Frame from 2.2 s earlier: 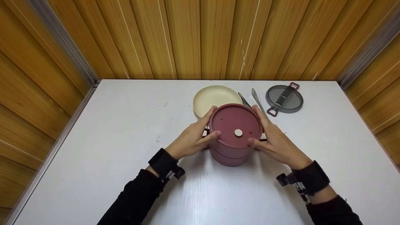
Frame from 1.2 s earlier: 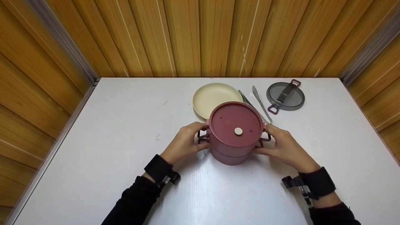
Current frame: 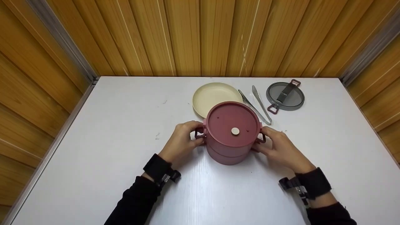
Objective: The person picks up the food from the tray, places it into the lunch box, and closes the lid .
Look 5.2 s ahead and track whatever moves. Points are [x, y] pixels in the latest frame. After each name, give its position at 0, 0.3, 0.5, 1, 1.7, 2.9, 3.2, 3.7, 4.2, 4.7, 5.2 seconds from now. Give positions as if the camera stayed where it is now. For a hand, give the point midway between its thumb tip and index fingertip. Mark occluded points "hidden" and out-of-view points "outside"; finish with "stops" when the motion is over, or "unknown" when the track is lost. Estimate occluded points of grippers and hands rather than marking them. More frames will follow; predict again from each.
left hand: [210, 135] [207, 137] [206, 138] [206, 116] [213, 116] [212, 117] [212, 117] [213, 117] [212, 116] [208, 115] [199, 139]
right hand: [255, 140] [253, 140] [252, 140] [260, 117] [251, 115] [249, 123] [248, 123] [249, 121] [248, 121] [258, 112] [261, 140]

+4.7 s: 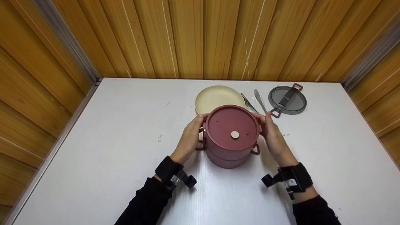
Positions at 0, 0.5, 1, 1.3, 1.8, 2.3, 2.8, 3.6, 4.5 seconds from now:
left hand: [211, 118] [202, 142] [202, 150] [201, 149] [202, 149] [203, 147] stops
right hand: [261, 116] [264, 143] [260, 154] [259, 153] [259, 153] [259, 152] [258, 151] [257, 150] [255, 149]

